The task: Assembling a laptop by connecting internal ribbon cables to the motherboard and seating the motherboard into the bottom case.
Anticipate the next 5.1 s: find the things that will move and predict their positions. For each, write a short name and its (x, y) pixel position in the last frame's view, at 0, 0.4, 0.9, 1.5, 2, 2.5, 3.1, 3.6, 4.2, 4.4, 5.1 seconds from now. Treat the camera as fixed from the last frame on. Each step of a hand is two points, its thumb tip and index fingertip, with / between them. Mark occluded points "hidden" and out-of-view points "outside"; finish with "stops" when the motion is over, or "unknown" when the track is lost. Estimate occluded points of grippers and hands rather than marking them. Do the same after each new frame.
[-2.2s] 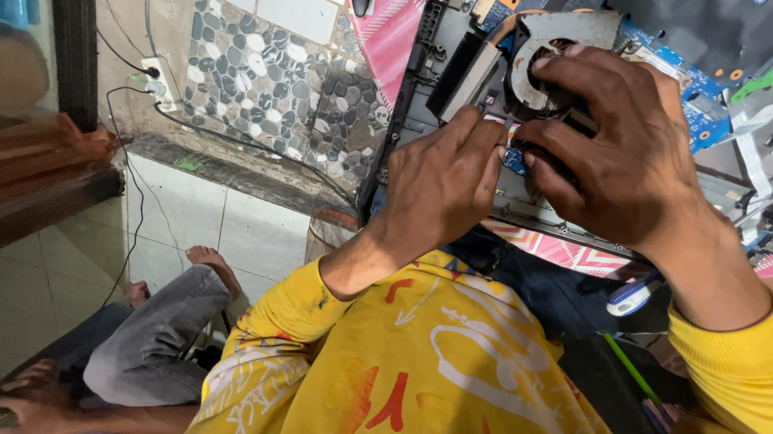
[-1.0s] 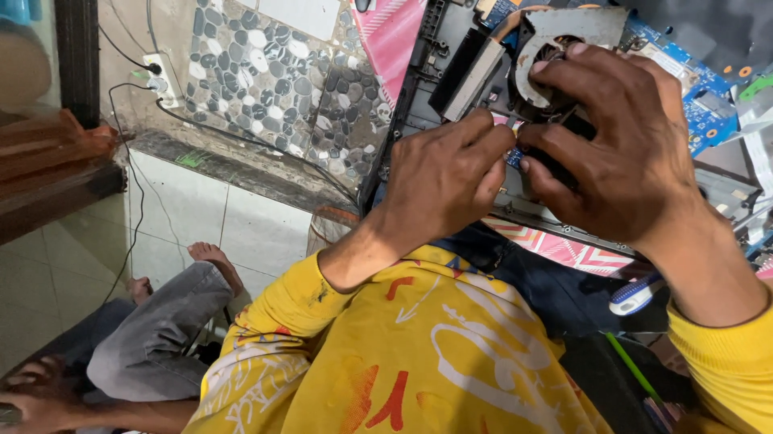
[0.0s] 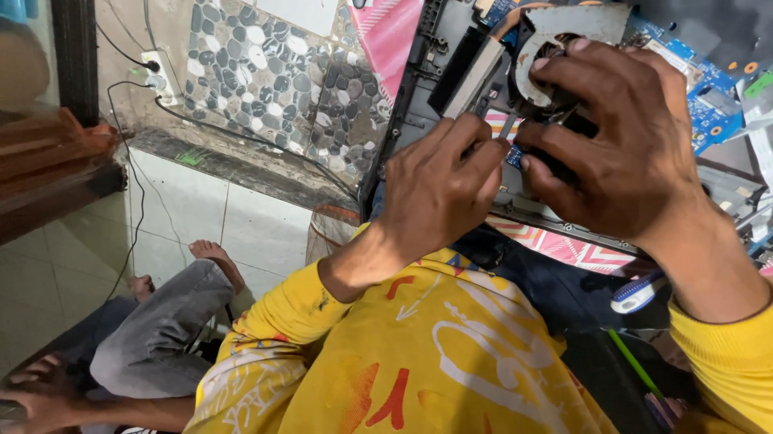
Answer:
thin black cable with white connector: (508, 141) (508, 151) (507, 154) (498, 160) (508, 146) hidden hidden (509, 156) (505, 161) (504, 162) (509, 158)
right hand: (529, 156)/(530, 134) (505, 151)/(530, 135) (506, 159)/(529, 154) (541, 150)/(547, 129) (530, 158)/(534, 145) (533, 169)/(523, 147) (528, 161)/(529, 147) stops

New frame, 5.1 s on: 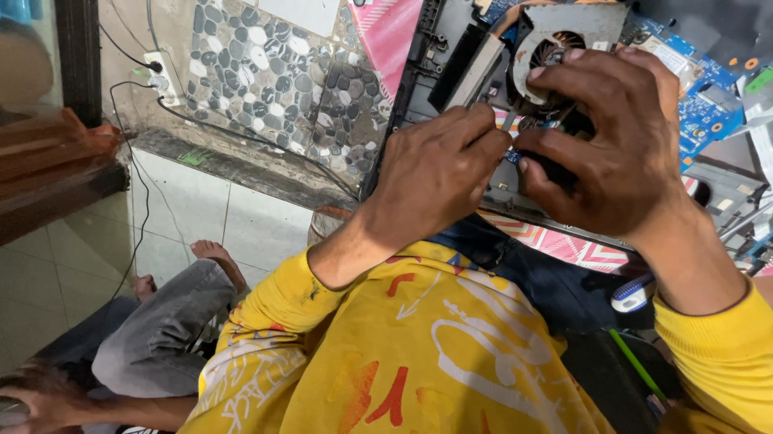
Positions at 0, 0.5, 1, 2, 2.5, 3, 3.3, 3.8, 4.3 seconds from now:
thin black cable with white connector: (508, 152) (514, 129) (517, 124) (517, 138) (517, 144) (535, 161) stops
left hand: (491, 150)/(494, 143) (490, 145)/(494, 141) (489, 155)/(500, 137) (492, 163)/(510, 157) (501, 160)/(516, 159) (521, 154)/(529, 151) (523, 153)/(527, 153) (530, 153)/(533, 146) (525, 160)/(536, 146)
right hand: (526, 157)/(524, 141) (520, 161)/(516, 131) (516, 164)/(503, 124) (569, 157)/(576, 142) (562, 154)/(570, 140) (560, 153)/(574, 142) (555, 145)/(573, 141) (542, 152)/(557, 148) (534, 159)/(545, 143)

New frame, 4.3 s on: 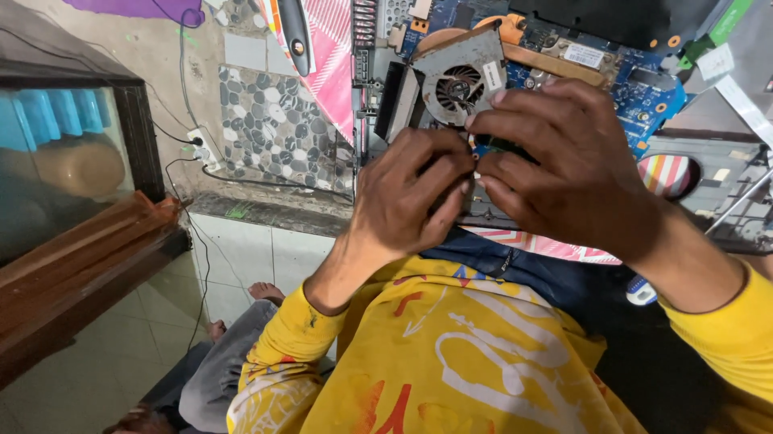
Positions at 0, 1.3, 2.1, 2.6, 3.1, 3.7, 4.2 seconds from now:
blue laptop motherboard with cooling fan: (576, 55) (568, 52) stops
right hand: (481, 172)/(484, 156) (511, 147)/(508, 133) (509, 146)/(509, 134) (509, 149)/(511, 137) (506, 150)/(506, 137) (510, 141)/(508, 132) (497, 152)/(497, 150)

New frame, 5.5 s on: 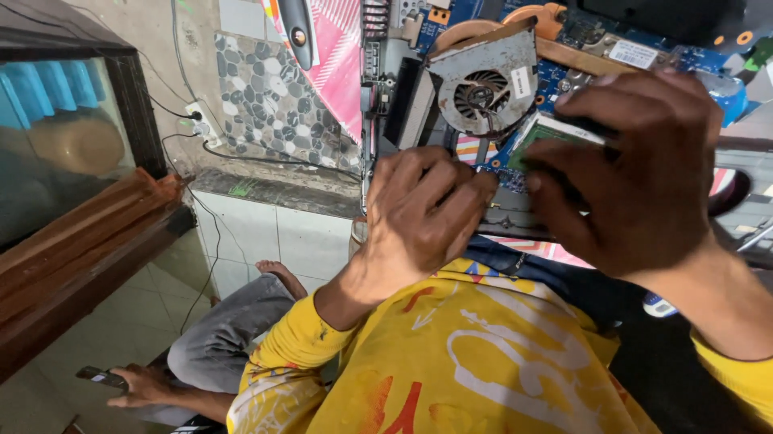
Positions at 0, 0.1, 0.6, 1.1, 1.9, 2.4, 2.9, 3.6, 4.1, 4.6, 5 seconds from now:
blue laptop motherboard with cooling fan: (618, 55) (617, 56) (609, 50) (607, 51) (607, 60) (606, 61) (605, 65) (597, 31) (597, 18) stops
thin black cable with white connector: hidden hidden hidden hidden (501, 179) (503, 181) (485, 178) (460, 173) (460, 173) (460, 173) hidden
left hand: (485, 189)/(493, 177) (490, 185)/(492, 172) (497, 193)/(498, 179) (495, 194)/(503, 180) (498, 184)/(495, 177) (498, 189)/(503, 166) (496, 200)/(508, 168) (445, 175)/(439, 159) (400, 217)/(382, 173) (452, 116)/(518, 37) (504, 144)/(472, 81)
right hand: (532, 176)/(536, 150) (535, 170)/(536, 142) (529, 160)/(535, 132) (525, 158)/(531, 129) (523, 163)/(526, 143) (520, 162)/(526, 142) (522, 163)/(527, 144) (529, 183)/(540, 137) (546, 203)/(564, 159) (621, 215)/(644, 175) (635, 204)/(650, 149)

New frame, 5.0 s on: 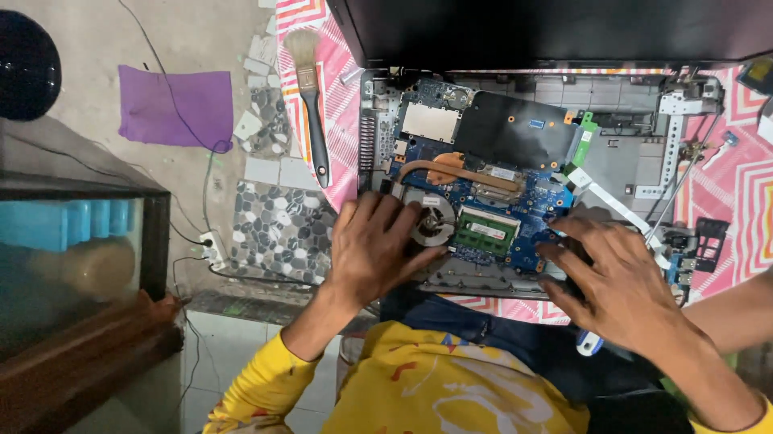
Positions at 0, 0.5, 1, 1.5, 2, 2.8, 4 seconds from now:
blue laptop motherboard with cooling fan: (489, 176) (489, 175) (482, 179) (487, 180) (488, 176) (544, 220) (502, 277)
left hand: (446, 244)/(421, 206) (423, 245)/(411, 204) (404, 249)/(416, 202) (404, 249)/(413, 202) (408, 252)/(414, 207) (386, 258)/(393, 205) (421, 261)/(425, 209)
right hand: (548, 286)/(544, 247) (542, 285)/(538, 252) (525, 291)/(519, 255) (572, 284)/(544, 257) (533, 224)/(514, 236) (642, 246)/(646, 222) (583, 222)/(569, 211)

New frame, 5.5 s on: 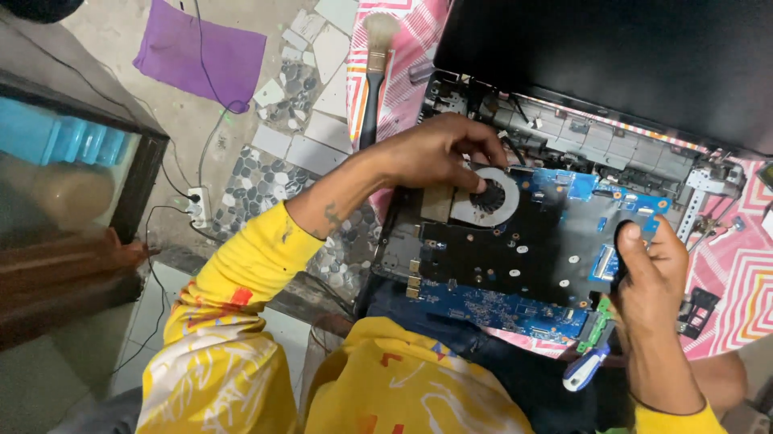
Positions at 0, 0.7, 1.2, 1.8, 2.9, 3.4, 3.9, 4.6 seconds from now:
blue laptop motherboard with cooling fan: (531, 251) (537, 250) (517, 240) (512, 245) (521, 236) (517, 231) (510, 228) (498, 224)
left hand: (479, 192)/(498, 173) (477, 197)/(499, 173) (477, 180)/(485, 159) (470, 176)/(472, 159) (471, 161)/(472, 152) (474, 150)/(476, 142) (472, 150)/(478, 137) (471, 141)/(479, 125)
right hand: (628, 231)/(622, 221) (626, 228)/(619, 220) (619, 223)/(609, 219) (610, 225)/(600, 228) (624, 212)/(624, 214) (616, 205)/(616, 205) (600, 203)/(605, 196) (596, 217)/(617, 188)

